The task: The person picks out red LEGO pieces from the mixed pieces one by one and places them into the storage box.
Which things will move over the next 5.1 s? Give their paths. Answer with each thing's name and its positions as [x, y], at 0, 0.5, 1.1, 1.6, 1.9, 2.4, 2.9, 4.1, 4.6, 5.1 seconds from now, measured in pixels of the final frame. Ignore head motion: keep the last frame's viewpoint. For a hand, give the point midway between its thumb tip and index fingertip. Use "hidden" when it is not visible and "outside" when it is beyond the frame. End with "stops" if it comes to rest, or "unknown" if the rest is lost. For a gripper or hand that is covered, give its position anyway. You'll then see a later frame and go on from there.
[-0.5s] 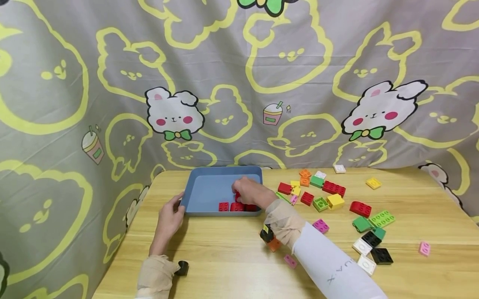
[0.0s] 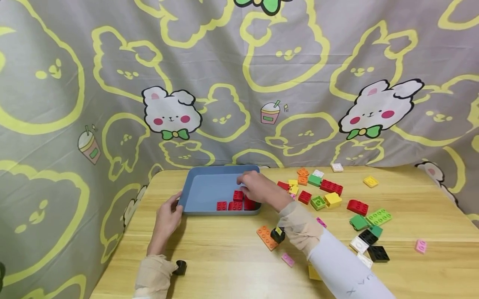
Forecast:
red rectangular brick: [358, 207] [358, 207] [358, 207] [358, 207] [358, 207] [358, 207] [360, 207] [360, 206] [359, 197] [344, 191]
right hand: [239, 188] [257, 185] [295, 187] [335, 182] [352, 183] [364, 194] [361, 207] [360, 207] [357, 201] [341, 193]

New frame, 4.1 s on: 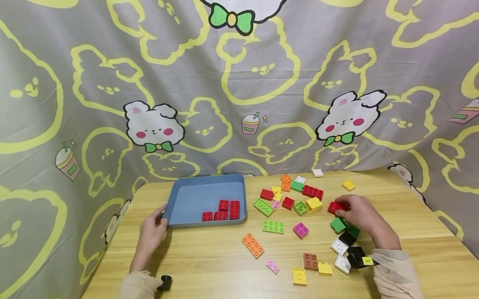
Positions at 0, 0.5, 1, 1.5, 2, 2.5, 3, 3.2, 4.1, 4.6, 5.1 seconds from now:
red rectangular brick: [338, 208] [335, 200] [321, 194] [294, 192] [268, 186] [248, 186] [237, 188] [236, 188] [230, 195] stops
right hand: [338, 209] [335, 203] [319, 197] [291, 194] [266, 187] [244, 186] [233, 189] [233, 190] [229, 198] [229, 194] [235, 181]

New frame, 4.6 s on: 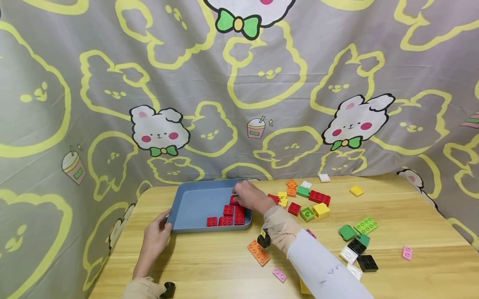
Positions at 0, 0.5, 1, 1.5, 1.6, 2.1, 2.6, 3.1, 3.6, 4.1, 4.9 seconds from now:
small red square brick: [294, 209] [294, 209] [294, 209] [294, 209] [294, 209] [294, 209] [294, 207] [294, 206] [293, 205] [290, 203] [276, 206]
right hand: [234, 199] [241, 186] [265, 191] [285, 196] [288, 196] [291, 203] [291, 209] [291, 209] [290, 206] [287, 205] [271, 208]

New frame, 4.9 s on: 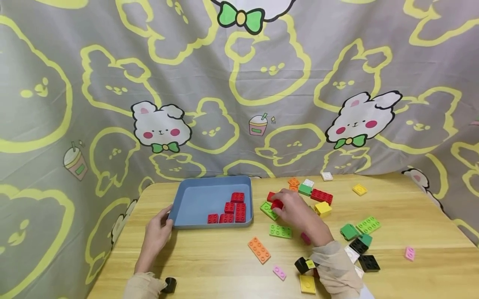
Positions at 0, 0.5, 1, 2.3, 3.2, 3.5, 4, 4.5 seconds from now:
small red square brick: [277, 204] [272, 202] [252, 201] [212, 203] [213, 206] stops
right hand: [272, 206] [267, 203] [247, 203] [207, 206] [209, 208] [209, 210] [209, 207] [214, 196]

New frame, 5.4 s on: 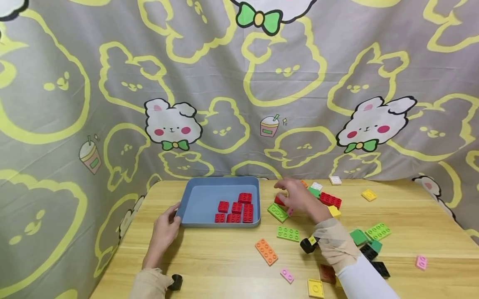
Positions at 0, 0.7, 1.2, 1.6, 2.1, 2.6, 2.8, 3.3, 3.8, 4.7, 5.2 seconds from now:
smooth-sided red brick: [280, 199] [280, 198] [279, 197] [281, 197] [276, 194] [265, 190] [260, 188] [248, 187] [236, 190] [230, 195] [230, 196]
right hand: [276, 192] [279, 200] [277, 199] [278, 198] [272, 195] [260, 192] [255, 190] [244, 187] [233, 190] [228, 196] [226, 197]

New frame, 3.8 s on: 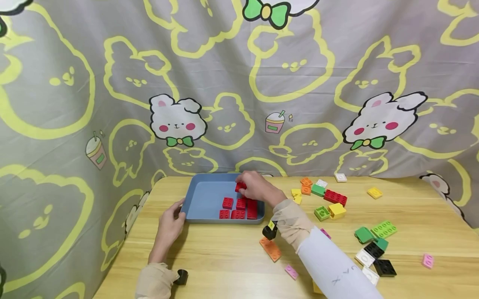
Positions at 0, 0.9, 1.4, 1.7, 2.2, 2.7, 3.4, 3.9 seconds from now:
right hand: [238, 187] [233, 193] [231, 194] [234, 191] [256, 190] [280, 191] [312, 187] [333, 187]

